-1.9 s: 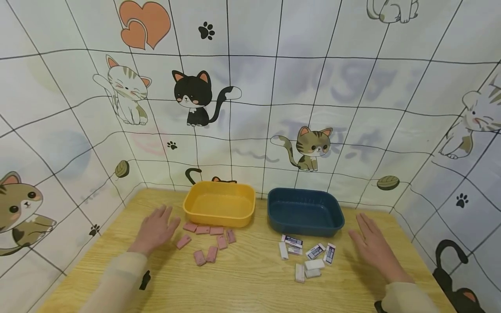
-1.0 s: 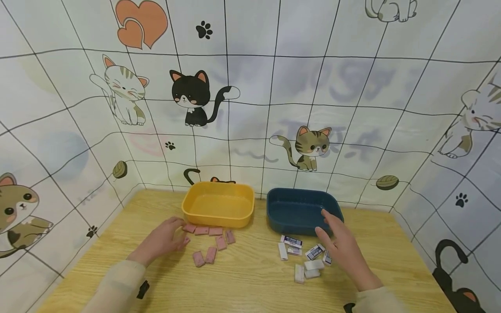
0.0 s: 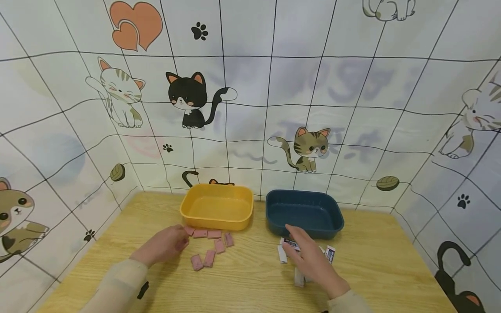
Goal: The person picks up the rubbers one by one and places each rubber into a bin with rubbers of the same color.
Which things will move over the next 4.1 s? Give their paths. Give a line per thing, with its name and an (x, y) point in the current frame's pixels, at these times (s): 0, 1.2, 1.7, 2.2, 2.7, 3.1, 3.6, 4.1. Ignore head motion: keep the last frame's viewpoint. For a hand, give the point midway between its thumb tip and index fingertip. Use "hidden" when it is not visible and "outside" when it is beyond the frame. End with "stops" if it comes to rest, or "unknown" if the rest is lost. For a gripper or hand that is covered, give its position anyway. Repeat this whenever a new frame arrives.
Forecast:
pink rubber: hidden hidden (183, 228) (191, 211) hidden hidden hidden hidden
left hand: (189, 245) (191, 244) (193, 227) (197, 213) (201, 208) (202, 207) (208, 207) (219, 210)
right hand: (286, 234) (262, 245) (259, 245) (258, 245) (254, 245) (254, 246) (263, 245) (280, 244)

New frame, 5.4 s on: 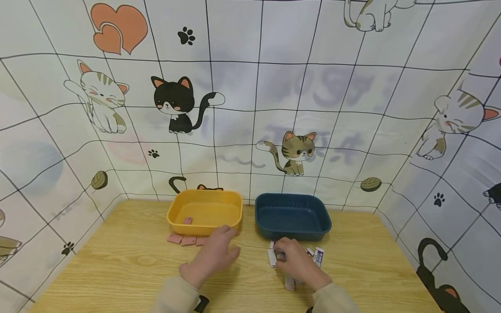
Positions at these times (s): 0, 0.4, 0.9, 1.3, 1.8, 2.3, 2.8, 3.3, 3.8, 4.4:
white rubber: (272, 257) (272, 257) (272, 259) (273, 260) (273, 247) (273, 224) (272, 221) (274, 226) stops
left hand: (241, 241) (251, 246) (253, 250) (254, 252) (256, 252) (258, 252) (258, 253) (259, 254) (255, 253) (244, 252)
right hand: (277, 258) (274, 260) (273, 262) (274, 264) (275, 247) (276, 226) (275, 222) (276, 221) (275, 223) (275, 233)

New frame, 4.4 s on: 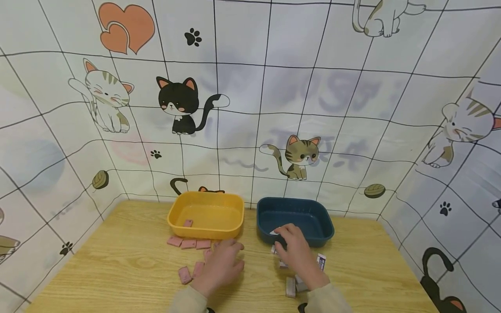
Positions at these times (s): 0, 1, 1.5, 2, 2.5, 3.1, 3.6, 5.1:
pink rubber: (217, 246) hidden hidden hidden hidden (202, 222) hidden hidden
left hand: (246, 256) (225, 257) (225, 255) (226, 254) (217, 240) (210, 224) (210, 223) (203, 223)
right hand: (277, 238) (261, 253) (254, 257) (250, 258) (248, 259) (244, 261) (242, 263) (251, 261)

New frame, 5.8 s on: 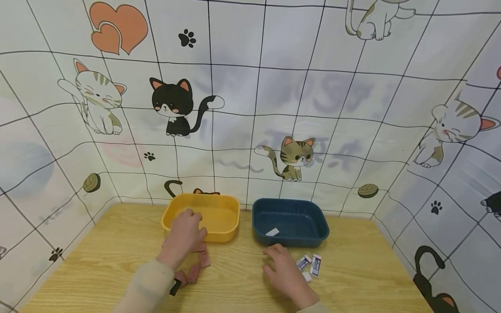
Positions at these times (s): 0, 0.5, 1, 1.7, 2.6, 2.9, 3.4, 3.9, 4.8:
white rubber with blue sleeve: (278, 253) (278, 253) (275, 253) (276, 253) (277, 254) (276, 254) (276, 249) (281, 234) (284, 227)
left hand: (204, 225) (213, 233) (223, 244) (233, 254) (248, 265) (249, 265) (250, 266) (254, 265) (260, 268)
right hand: (266, 259) (277, 257) (283, 258) (284, 256) (284, 257) (284, 258) (286, 254) (290, 238) (293, 230)

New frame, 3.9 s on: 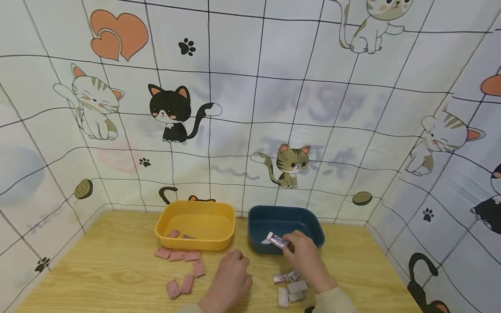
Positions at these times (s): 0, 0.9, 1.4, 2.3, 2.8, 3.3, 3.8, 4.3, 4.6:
left hand: (251, 273) (257, 276) (257, 276) (245, 274) (230, 277) (213, 277) (204, 278) (205, 274) (206, 272)
right hand: (286, 245) (289, 237) (288, 234) (274, 243) (265, 254) (259, 261) (249, 270) stops

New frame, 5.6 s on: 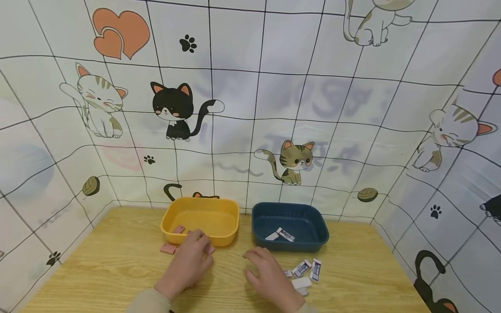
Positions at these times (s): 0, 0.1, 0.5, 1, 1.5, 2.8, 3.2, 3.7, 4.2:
left hand: (213, 253) (212, 250) (207, 233) (204, 226) (200, 230) (193, 227) (197, 237) (208, 251) (217, 258)
right hand: (247, 263) (247, 262) (244, 260) (244, 260) (244, 260) (253, 262) (259, 263) (273, 265) (290, 267)

